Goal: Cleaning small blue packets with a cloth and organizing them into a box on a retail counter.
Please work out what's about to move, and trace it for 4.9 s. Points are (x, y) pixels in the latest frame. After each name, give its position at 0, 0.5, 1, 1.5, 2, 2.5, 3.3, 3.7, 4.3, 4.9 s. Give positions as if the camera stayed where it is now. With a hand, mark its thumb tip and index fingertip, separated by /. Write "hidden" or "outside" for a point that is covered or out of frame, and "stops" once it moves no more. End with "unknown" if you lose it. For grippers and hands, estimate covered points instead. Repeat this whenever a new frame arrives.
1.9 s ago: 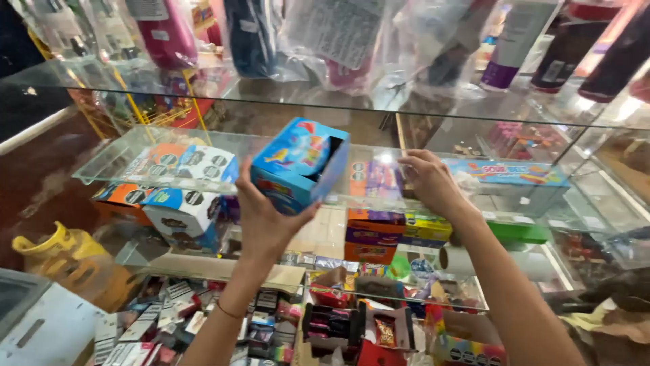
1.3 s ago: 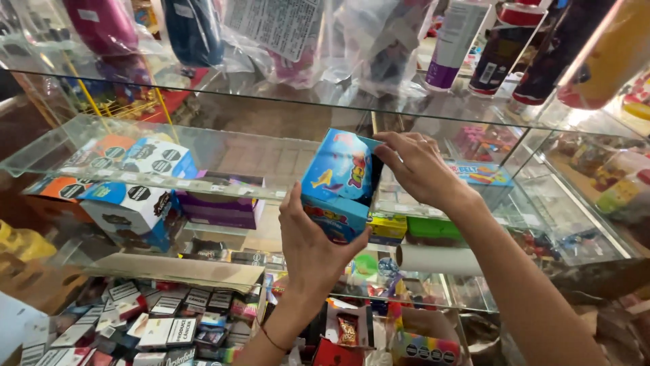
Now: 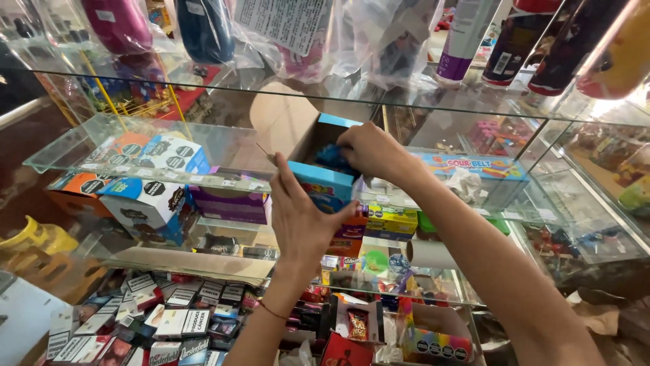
blue cardboard candy box: (325, 166) (307, 155) stops
small blue candy packet: (331, 157) (397, 157) (407, 144) (400, 143) (402, 136) (417, 140) (410, 161) stops
small blue candy packet: hidden hidden hidden hidden hidden hidden hidden hidden (312, 145) (405, 127)
left hand: (354, 203)/(278, 154) (367, 185)/(370, 189) (399, 150)/(387, 135) (391, 151)/(383, 135) (387, 147)/(379, 131) (406, 153)/(395, 137) (405, 148)/(396, 151) (379, 165)/(384, 155) (390, 162)/(387, 154) (423, 167)/(403, 147)
right hand: (341, 156)/(336, 156) (415, 148)/(399, 152) (449, 114)/(407, 131) (419, 144)/(414, 143) (422, 138)/(418, 137) (411, 151)/(416, 135) (417, 144)/(421, 123) (304, 156)/(299, 150) (300, 151)/(300, 142) (419, 115)/(425, 121)

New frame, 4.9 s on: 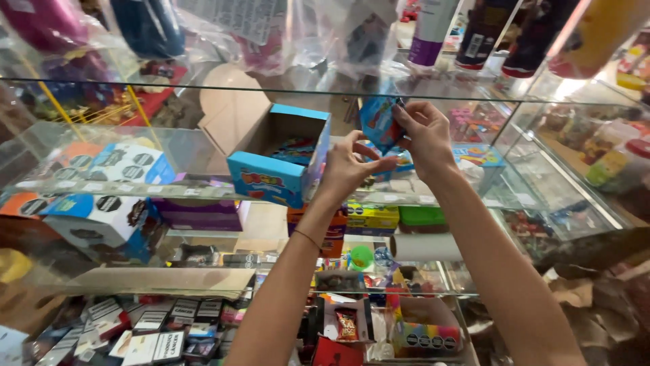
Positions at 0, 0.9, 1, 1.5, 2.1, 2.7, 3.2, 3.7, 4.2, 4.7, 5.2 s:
small blue candy packet: (394, 162) (394, 162) (394, 162) (394, 162) (401, 161) (408, 160) (399, 156) (386, 150) (372, 143) stops
small blue candy packet: (381, 121) (397, 129) (397, 128) (404, 134) (401, 139) (430, 136) (428, 151) (436, 153) stops
left hand: (402, 163)/(381, 143) (399, 152)/(385, 146) (392, 150)/(382, 144) (398, 158)/(390, 149) (398, 154)/(391, 148) (392, 161)/(391, 144) (387, 174)/(390, 158) (380, 171)/(379, 151) (374, 182)/(382, 165) (379, 180)/(383, 163) (385, 176)/(383, 160)
right hand: (394, 108)/(401, 113) (384, 152)/(394, 136) (385, 150)/(395, 135) (382, 156)/(391, 142) (418, 122)/(401, 140) (438, 129)/(461, 108) (435, 147)/(445, 123) (323, 125)/(311, 128) (296, 162)/(279, 152) (289, 158)/(287, 159) (291, 165)/(284, 134)

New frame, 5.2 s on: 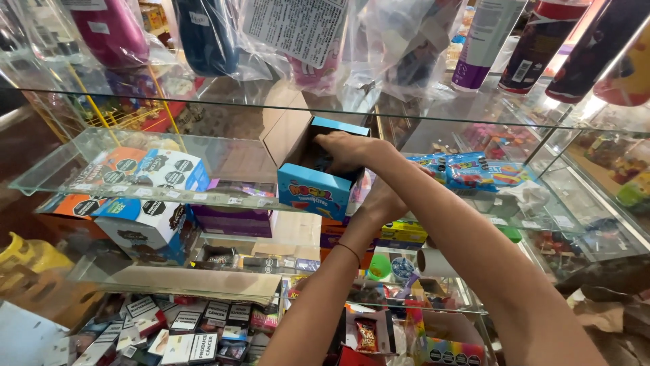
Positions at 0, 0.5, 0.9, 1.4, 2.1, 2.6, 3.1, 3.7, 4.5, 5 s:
small blue candy packet: hidden (321, 152) (424, 146) (416, 152) (437, 157) (463, 157) (454, 159) (430, 168) (446, 167) (446, 167)
left hand: (419, 189)/(417, 174) (424, 181)/(414, 168) (435, 174)/(414, 153) (415, 159)/(411, 160) (438, 178)/(423, 163) (433, 195)/(428, 167) (433, 184)/(408, 166) (437, 191)/(417, 168) (438, 197)/(412, 161) (433, 199)/(411, 165)
right hand: (327, 175)/(320, 145) (327, 140)/(328, 139) (448, 137)/(454, 137) (436, 151)/(444, 140) (438, 149)/(445, 145) (482, 145)/(494, 128) (460, 150)/(479, 126) (432, 160)/(428, 155) (320, 159)/(317, 157) (326, 180)/(319, 162)

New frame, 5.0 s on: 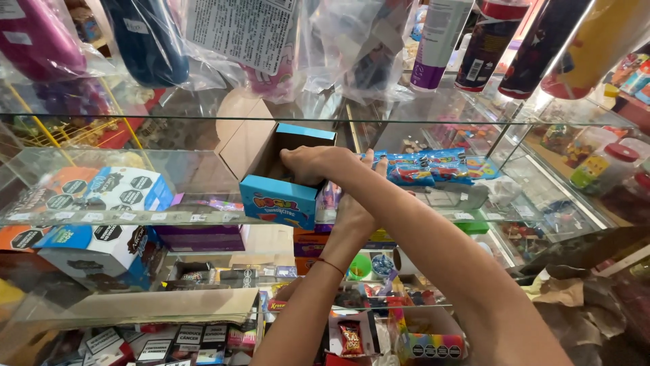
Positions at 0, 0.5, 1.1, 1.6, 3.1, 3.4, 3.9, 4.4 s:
small blue candy packet: hidden (292, 154) (396, 145) (393, 148) (391, 180) stops
crumpled white cloth: (501, 191) (501, 191) (501, 191) (501, 191) (501, 191) (501, 191) (485, 199) (485, 199)
left hand: (404, 199)/(382, 166) (395, 196)/(382, 174) (411, 187)/(382, 168) (381, 164)/(372, 163) (369, 155)/(362, 145) (384, 160)/(376, 145) (331, 210)/(266, 170) (320, 233)/(272, 212)
right hand: (298, 187)/(290, 169) (279, 154)/(298, 154) (398, 130)/(404, 128) (389, 156)/(393, 148) (392, 179)/(405, 155) (405, 171)/(423, 144) (486, 195)/(489, 186) (488, 196)/(489, 186)

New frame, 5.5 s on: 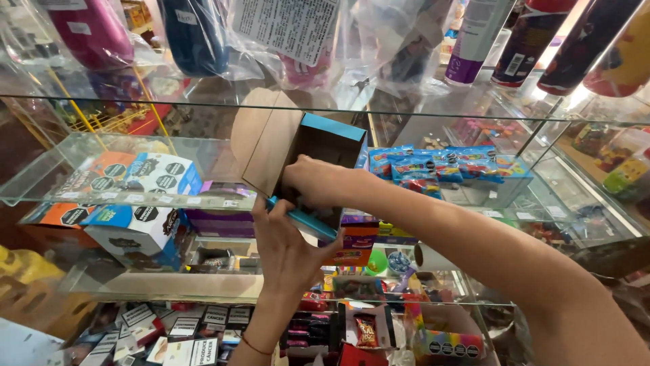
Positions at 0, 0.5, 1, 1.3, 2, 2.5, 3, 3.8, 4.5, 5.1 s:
blue cardboard candy box: (317, 175) (308, 181) (306, 180) (306, 178) (309, 177) (313, 178) (312, 178) (315, 179) (315, 175) (304, 184)
crumpled white cloth: hidden (316, 174) (293, 181) (301, 185) (321, 194) hidden hidden hidden hidden (295, 154)
left hand: (345, 231)/(291, 204) (335, 225)/(274, 185) (334, 231)/(282, 188) (337, 224)/(283, 188) (339, 219)/(285, 187) (342, 220)/(285, 187) (340, 224)/(281, 182) (345, 224)/(287, 181) (342, 224)/(283, 190) (334, 237)/(276, 195)
right hand: (302, 201)/(294, 200) (319, 179)/(319, 171) (298, 166)/(295, 165) (289, 187)/(284, 182) (332, 191)/(328, 180) (329, 200)/(316, 201) (296, 192)/(286, 191) (306, 199)/(293, 203) (316, 218)/(303, 219) (320, 166)/(311, 159)

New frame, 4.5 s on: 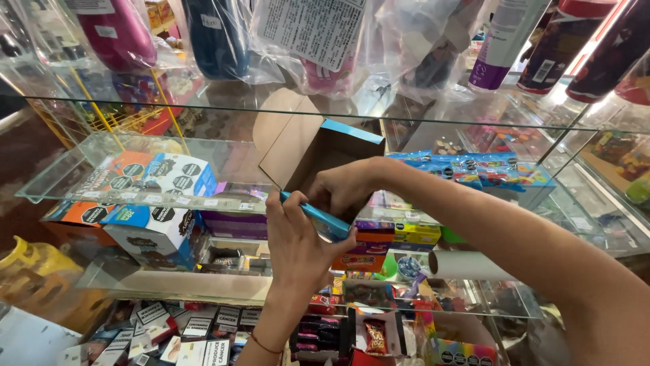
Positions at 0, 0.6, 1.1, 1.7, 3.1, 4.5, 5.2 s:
blue cardboard candy box: (331, 179) (320, 188) (323, 194) (323, 190) (326, 171) stops
small blue candy packet: (408, 159) (408, 159) (408, 159) (408, 159) (408, 159) (473, 143) (477, 163)
crumpled white cloth: hidden (321, 160) (308, 128) (335, 131) (447, 170) (489, 141) (454, 155)
left hand: (358, 230)/(301, 194) (351, 243)/(293, 200) (348, 248)/(297, 207) (345, 243)/(299, 205) (361, 223)/(256, 158) (441, 136)/(433, 139) (462, 162)/(449, 148)
right hand: (332, 224)/(318, 224) (337, 171)/(328, 164) (315, 127)/(312, 114) (340, 140)/(337, 132) (457, 174)/(451, 170) (493, 149)/(521, 130) (456, 163)/(461, 157)

